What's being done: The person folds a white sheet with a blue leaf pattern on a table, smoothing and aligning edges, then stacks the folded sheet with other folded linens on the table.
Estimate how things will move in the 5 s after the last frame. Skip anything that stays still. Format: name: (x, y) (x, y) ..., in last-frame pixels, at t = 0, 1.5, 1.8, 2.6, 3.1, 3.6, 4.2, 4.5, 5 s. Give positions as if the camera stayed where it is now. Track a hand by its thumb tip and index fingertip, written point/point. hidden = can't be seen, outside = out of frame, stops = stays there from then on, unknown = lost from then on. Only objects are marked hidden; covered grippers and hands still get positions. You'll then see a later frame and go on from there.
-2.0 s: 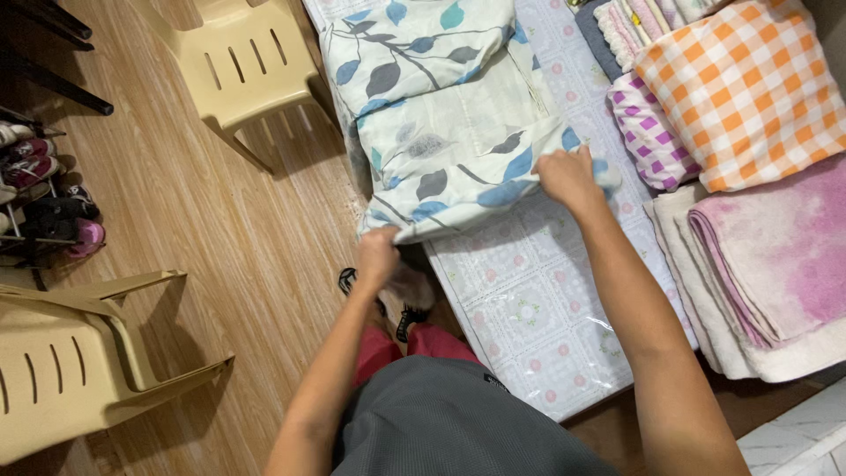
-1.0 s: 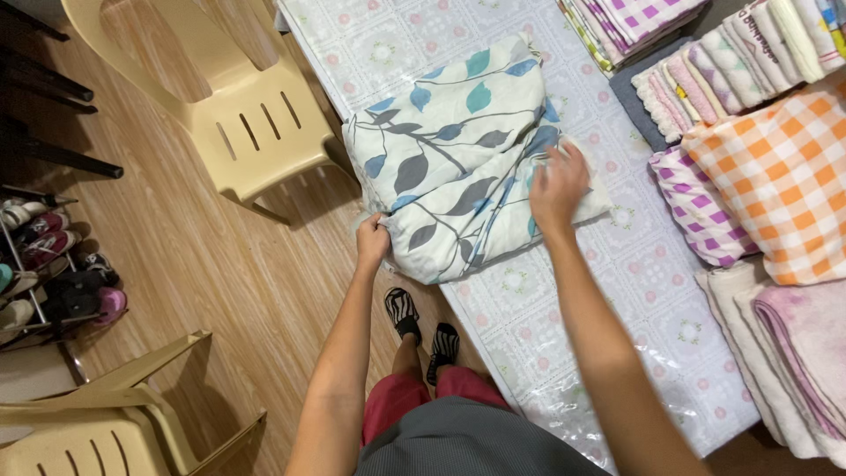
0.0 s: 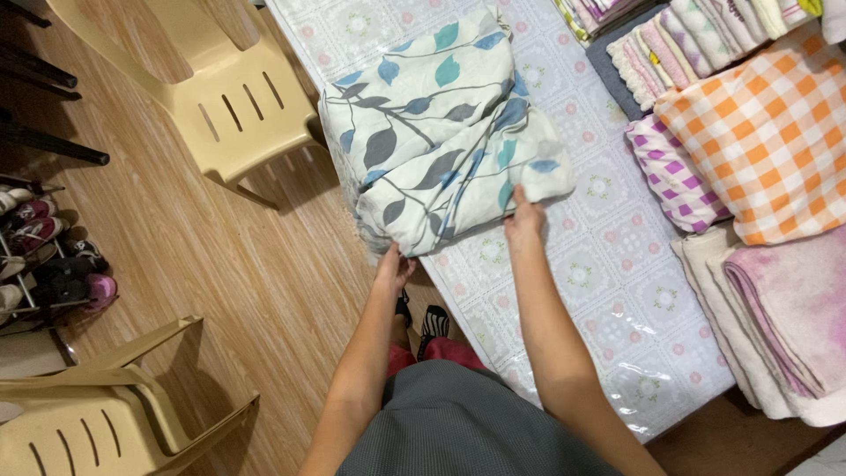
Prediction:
white sheet with blue leaf pattern: (439, 136) (454, 143) (458, 151) (455, 146) (457, 144) (453, 151) (453, 141) stops
left hand: (397, 238)/(406, 243) (333, 248)/(334, 252) (332, 242)/(332, 245) (318, 246)/(315, 238) (404, 261)/(401, 250) (381, 237)/(385, 241) (388, 194)/(382, 194) (402, 187)/(398, 197) (365, 182)/(369, 189)
right hand: (521, 185)/(525, 185) (555, 159)/(564, 153) (556, 165)/(562, 162) (477, 164)/(486, 139) (477, 166)/(486, 141) (532, 132)/(542, 122) (548, 109)/(556, 107) (485, 114)/(499, 119) (515, 102)/(534, 96)

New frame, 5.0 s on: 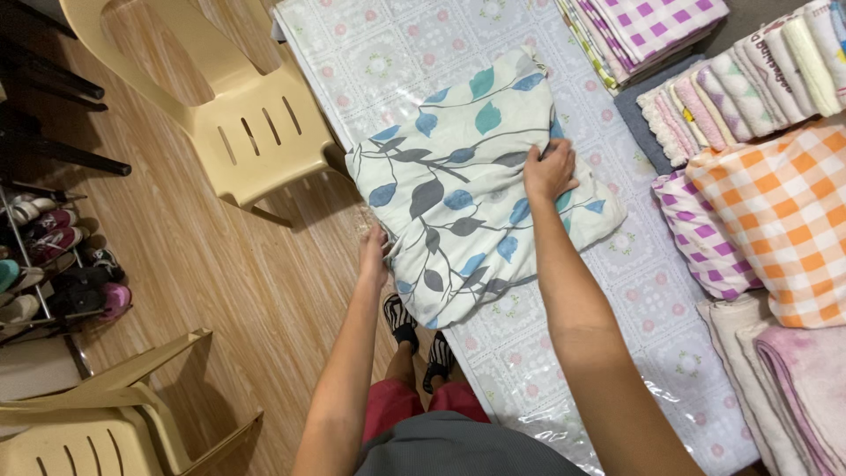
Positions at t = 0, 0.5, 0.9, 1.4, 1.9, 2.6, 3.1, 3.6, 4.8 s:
white sheet with blue leaf pattern: (469, 188) (465, 190) (465, 185) (478, 195) (478, 195) (483, 209) (478, 215) (483, 208) (478, 206)
left hand: (375, 223)/(379, 227) (353, 204)/(358, 204) (393, 254)/(389, 249) (375, 250)/(374, 241) (369, 267)/(368, 262) (402, 298)/(409, 287) (355, 316)/(355, 307) (394, 276)/(383, 253) (451, 252)/(443, 245)
right hand: (534, 148)/(554, 142) (503, 164)/(520, 133) (550, 213)/(588, 196) (567, 226)/(581, 209) (576, 231)/(587, 215) (556, 257)/(542, 244) (575, 249)/(559, 230) (553, 251)/(567, 232) (537, 216)/(538, 205)

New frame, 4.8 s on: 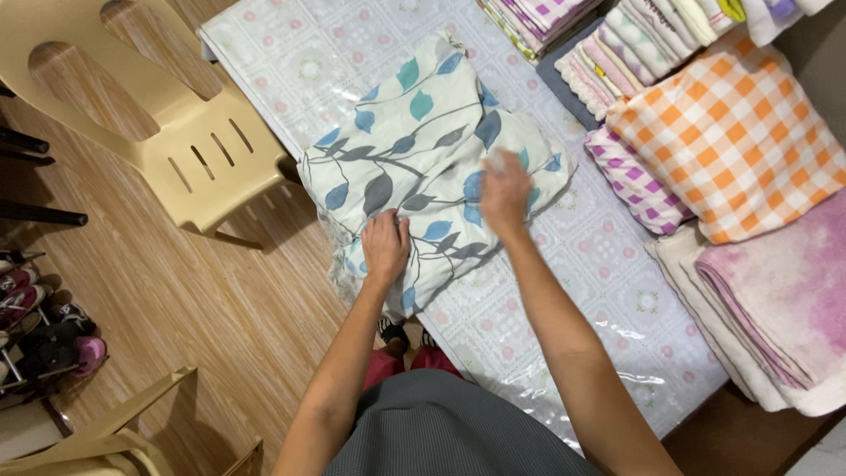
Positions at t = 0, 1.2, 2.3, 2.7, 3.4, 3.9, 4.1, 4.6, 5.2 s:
white sheet with blue leaf pattern: (426, 175) (430, 175) (433, 174) (426, 178) (423, 174) (417, 169) (415, 179) (408, 207) (437, 216)
left hand: (405, 221)/(398, 216) (369, 264)/(369, 244) (369, 277)/(373, 263) (334, 203)/(318, 185) (295, 178)/(292, 174) (308, 177)/(296, 160) (301, 177)/(295, 161) (297, 220)/(297, 212) (367, 297)/(366, 279)
right hand: (485, 178)/(485, 168) (440, 194)/(442, 168) (436, 189)/(439, 165) (438, 176)/(441, 163) (422, 93)/(444, 53) (418, 77)/(396, 51) (425, 68)/(419, 64) (501, 164)/(499, 155) (531, 209)/(555, 194)

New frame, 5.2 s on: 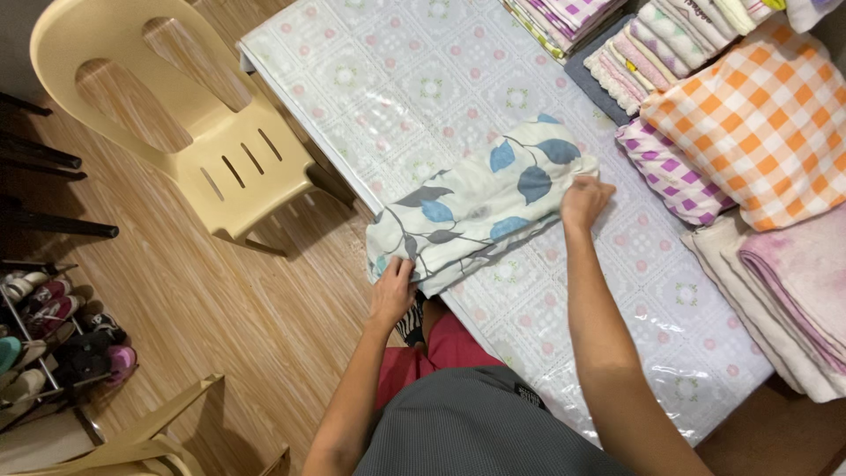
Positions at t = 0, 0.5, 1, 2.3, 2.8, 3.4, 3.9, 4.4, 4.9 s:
white sheet with blue leaf pattern: (478, 202) (479, 174) (494, 168) (491, 166) (508, 161) (499, 178) (505, 168) (499, 170) (484, 172)
left hand: (413, 283)/(412, 265) (436, 264)/(430, 257) (467, 229)/(465, 217) (453, 246)/(462, 234) (422, 230)/(422, 225) (434, 248)/(430, 235) (437, 273)/(449, 260) (426, 285)/(430, 272) (382, 264)/(375, 249)
right hand: (571, 194)/(595, 177) (545, 132)/(542, 124) (573, 133)/(626, 115) (465, 196)/(463, 169) (445, 250)/(440, 254) (462, 226)/(437, 223) (509, 199)/(518, 189) (413, 241)/(406, 218) (396, 228)/(390, 205)

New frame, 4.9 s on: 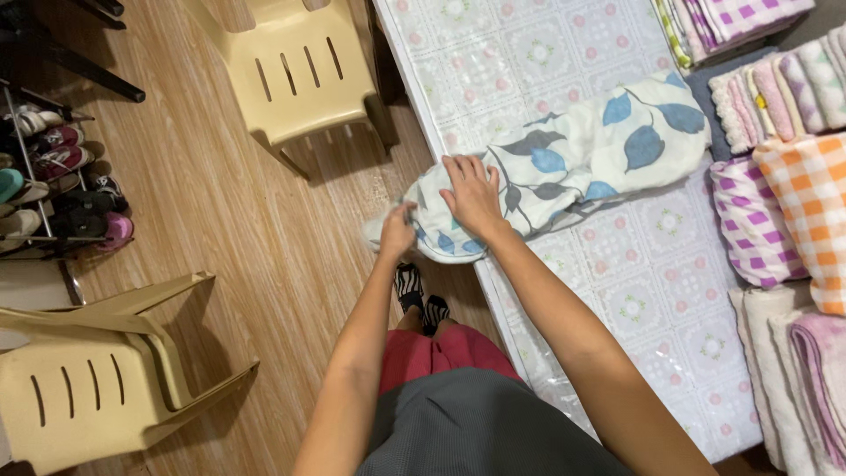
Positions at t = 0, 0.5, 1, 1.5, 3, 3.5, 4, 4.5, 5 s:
white sheet with blue leaf pattern: (549, 165) (564, 168) (547, 176) (533, 173) (528, 152) (524, 153) (530, 145) (541, 132) (535, 118)
left hand: (409, 224)/(406, 207) (432, 226)/(461, 241) (421, 227)/(439, 217) (373, 152)/(384, 136) (514, 195)/(501, 187) (509, 200)/(494, 183) (419, 121)/(423, 106) (347, 19)/(320, 15) outside
right hand: (443, 194)/(445, 169) (469, 163)/(477, 141) (619, 173)/(646, 184) (659, 215)/(653, 195) (664, 344)/(650, 342) (661, 346)/(637, 350) (503, 149)/(502, 155) outside outside

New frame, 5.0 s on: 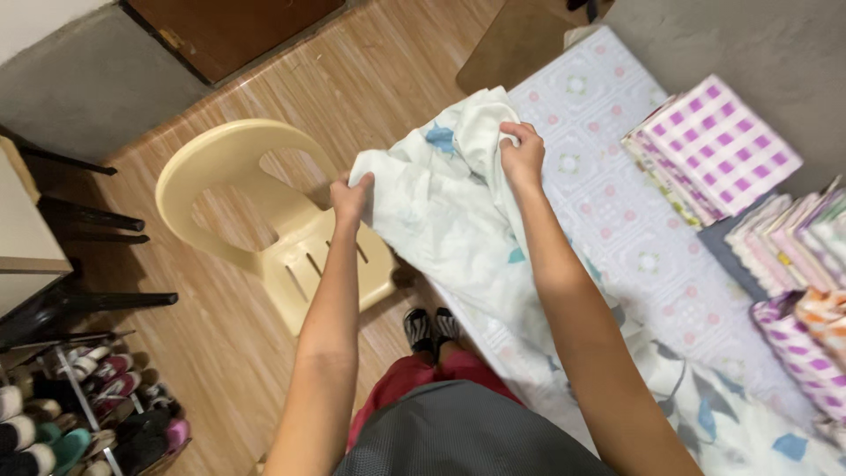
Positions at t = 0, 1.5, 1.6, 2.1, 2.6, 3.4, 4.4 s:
white sheet with blue leaf pattern: (582, 297) (577, 311) (577, 315) (589, 323) (570, 325) (581, 337) (581, 336)
left hand: (372, 176)/(359, 172) (420, 166)/(427, 169) (414, 183)/(421, 179) (395, 166)/(405, 170) (407, 161)/(405, 175) (385, 157)/(395, 147) (386, 111)/(381, 115)
right hand: (506, 141)/(502, 128) (425, 213)/(420, 196) (444, 184)/(433, 171) (427, 148)/(425, 142) (417, 231)/(430, 196) (500, 275)/(496, 273) (492, 304)/(491, 297)

